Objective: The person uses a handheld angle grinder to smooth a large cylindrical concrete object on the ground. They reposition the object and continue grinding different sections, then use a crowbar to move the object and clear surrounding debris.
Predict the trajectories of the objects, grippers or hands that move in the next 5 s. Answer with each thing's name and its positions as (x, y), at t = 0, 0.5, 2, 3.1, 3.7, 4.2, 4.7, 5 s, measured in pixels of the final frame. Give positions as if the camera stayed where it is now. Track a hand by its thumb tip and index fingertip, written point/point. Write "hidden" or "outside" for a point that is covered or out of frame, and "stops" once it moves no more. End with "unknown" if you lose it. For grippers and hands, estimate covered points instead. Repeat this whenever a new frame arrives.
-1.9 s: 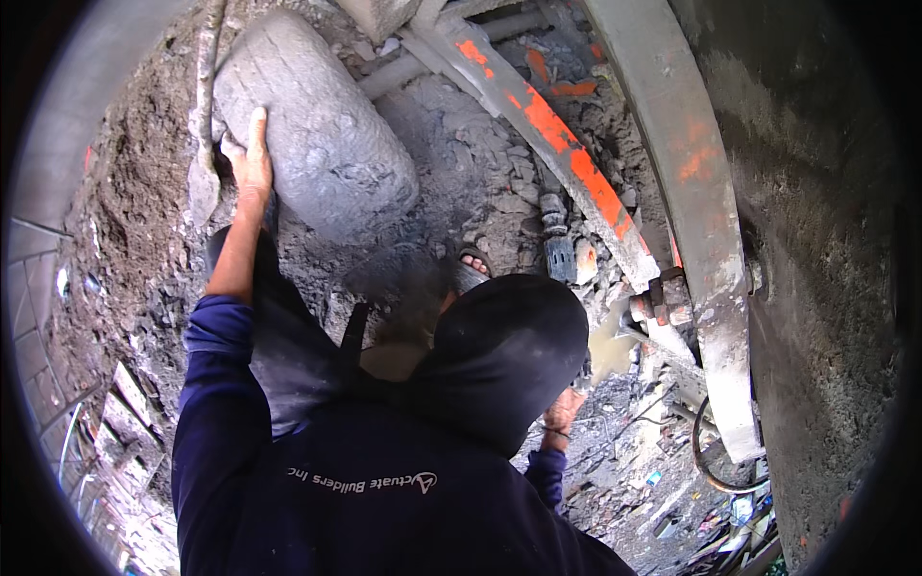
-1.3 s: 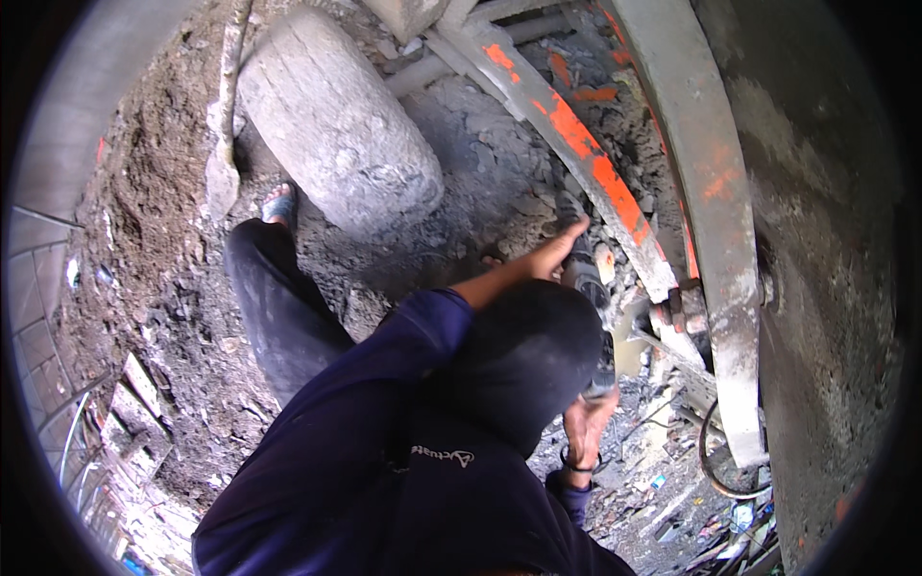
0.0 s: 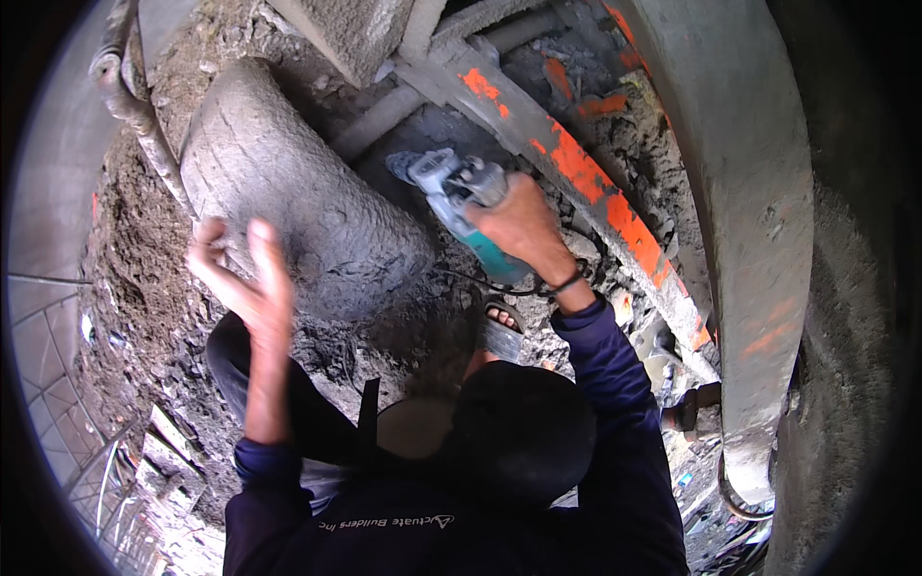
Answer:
teal and grey rotary hammer: (464, 199) (429, 150) (509, 278) (446, 173) (441, 175) (445, 178) (463, 218) (458, 237)
left hand: (263, 222)/(213, 219) (194, 202)/(183, 204) (229, 190)/(188, 192) (195, 145)/(163, 160) (196, 150)/(166, 168) (197, 151)/(167, 167) (201, 147)/(178, 160) (202, 143)/(173, 163)
right hand: (469, 205)/(484, 201) (419, 132)/(434, 127) (532, 303)/(533, 289) (450, 160)/(468, 157) (427, 175)/(453, 165) (431, 171)/(452, 163) (483, 222)/(485, 231) (483, 256)/(485, 261)

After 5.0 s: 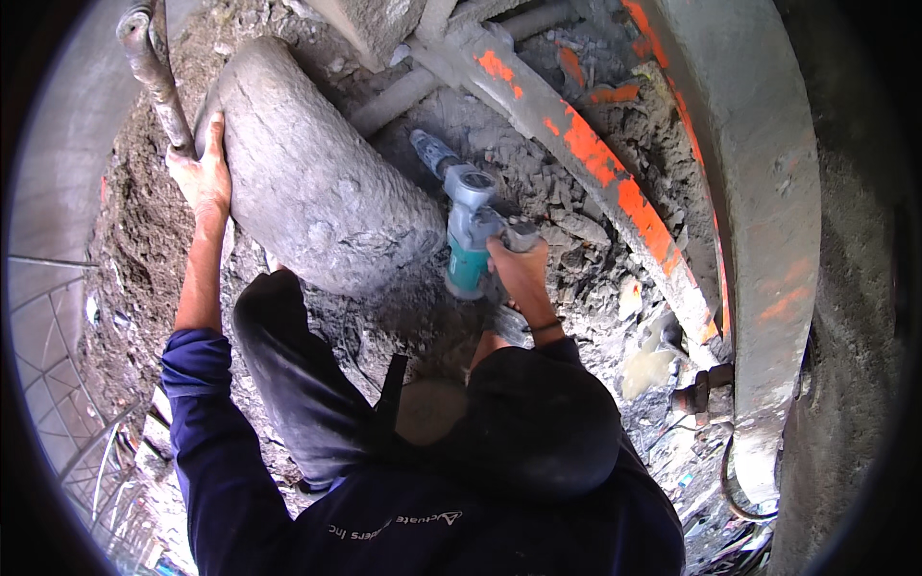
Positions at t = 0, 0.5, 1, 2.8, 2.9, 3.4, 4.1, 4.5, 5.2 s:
teal and grey rotary hammer: (470, 216) (490, 243) (449, 182) (465, 211) (463, 211) (482, 241) (465, 165) (476, 150) (476, 202)
right hand: (494, 236)/(496, 241) (497, 256)/(501, 237) (459, 205)/(470, 178) (483, 240)/(488, 237) (486, 240)/(491, 236) (487, 250)/(493, 239) (478, 159)/(483, 168) (492, 132)/(497, 142) (495, 222)/(497, 227)

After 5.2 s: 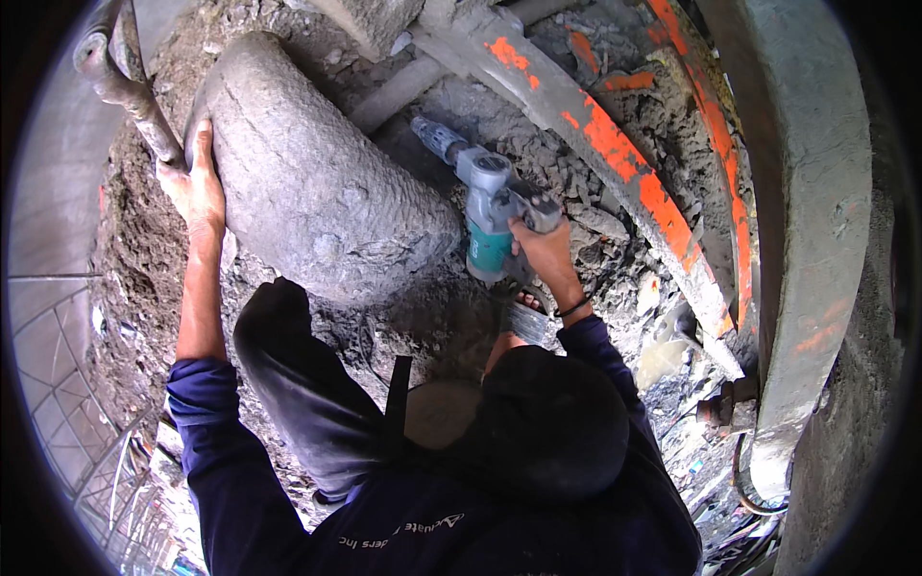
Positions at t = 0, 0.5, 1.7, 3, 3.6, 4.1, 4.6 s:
teal and grey rotary hammer: (490, 199) (517, 218) (447, 130) (482, 159) (475, 190) (474, 189) (470, 168)
right hand: (511, 219)/(513, 225) (536, 188)/(539, 200) (416, 87)/(432, 94) (476, 132)/(487, 139) (476, 185)/(481, 184) (475, 176)/(478, 181) (475, 153)/(480, 157)

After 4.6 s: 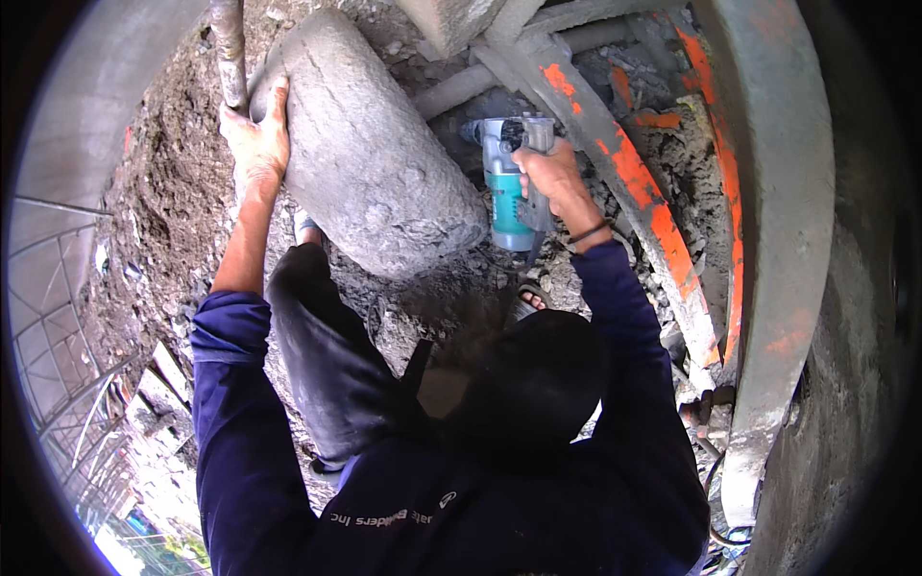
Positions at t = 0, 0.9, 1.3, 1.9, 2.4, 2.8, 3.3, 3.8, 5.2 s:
teal and grey rotary hammer: (509, 173) (497, 176) (551, 232) (528, 160) (524, 141) (533, 192) (518, 216) (617, 301) (604, 349)
right hand: (516, 160)/(519, 164) (511, 171)/(514, 176) (564, 176)/(569, 180) (531, 113)/(534, 119) (516, 90)/(524, 95) (533, 164)/(537, 172) (527, 204)/(528, 209) (638, 317)/(641, 297) (589, 398)/(612, 398)

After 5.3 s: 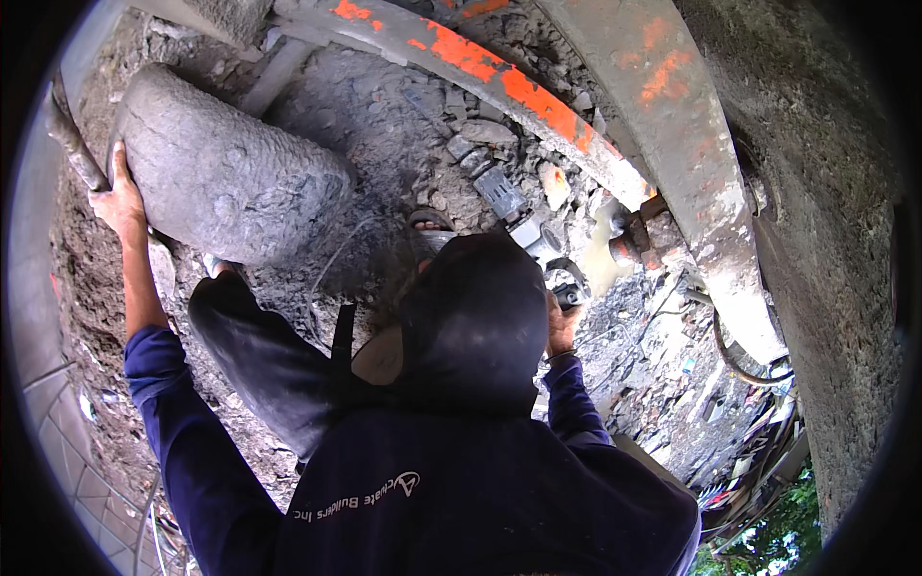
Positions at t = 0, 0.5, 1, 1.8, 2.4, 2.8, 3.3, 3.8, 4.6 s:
teal and grey rotary hammer: (526, 238) (522, 235) (550, 257) (577, 317) (577, 317) (577, 317) (577, 317) hidden hidden
flat concrete chunk with orange paint: (553, 183) (553, 183) (553, 183) (537, 169) (504, 199) (303, 239) (347, 268) (544, 251) (454, 287)
left hand: (123, 145)/(104, 183) (125, 143)/(103, 183) (125, 143)/(99, 187) (125, 136)/(106, 184) (123, 133)/(100, 165) (131, 125)/(94, 130) (165, 82)/(136, 87) (294, 248)/(251, 213) (442, 309)/(467, 341)
right hand: (545, 295)/(570, 286) (556, 259)/(577, 248) (567, 273)/(575, 276) (546, 176)/(552, 167) (520, 241)/(540, 216) (349, 311)/(364, 269) (379, 328)/(396, 297) (566, 304)/(546, 229) (490, 321)/(481, 286)

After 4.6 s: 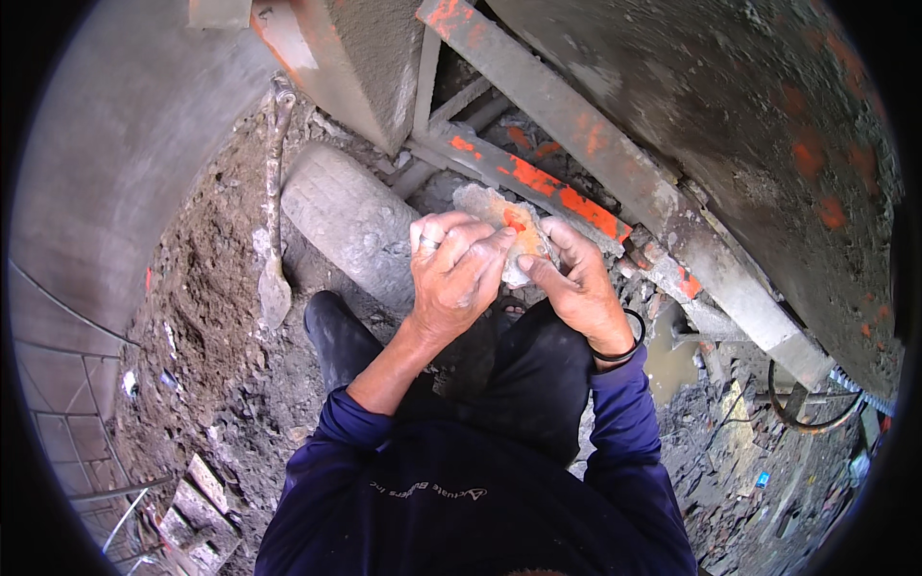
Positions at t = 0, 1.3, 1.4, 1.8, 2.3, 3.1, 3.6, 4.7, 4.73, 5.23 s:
flat concrete chunk with orange paint: (504, 232) (509, 227) (512, 219) (465, 221) (506, 234) (362, 153) (444, 136) (472, 165) (480, 172) (471, 231)
left hand: (499, 245)/(506, 240) (478, 339)/(486, 325) (465, 360)/(467, 353) (475, 412)/(473, 404) (448, 365)/(449, 356) (291, 341)/(286, 337) (385, 419)/(376, 414) (270, 299)/(262, 296) (277, 282)/(269, 277) (329, 149)/(319, 139)
right hand: (523, 259)/(519, 241) (540, 256)/(541, 234) (540, 249)/(540, 228) (497, 249)/(489, 230) (534, 271)/(531, 241) (373, 162)/(376, 150) (448, 133)/(452, 123) (483, 173)/(482, 170) (488, 181)/(487, 178) (478, 242)/(476, 234)

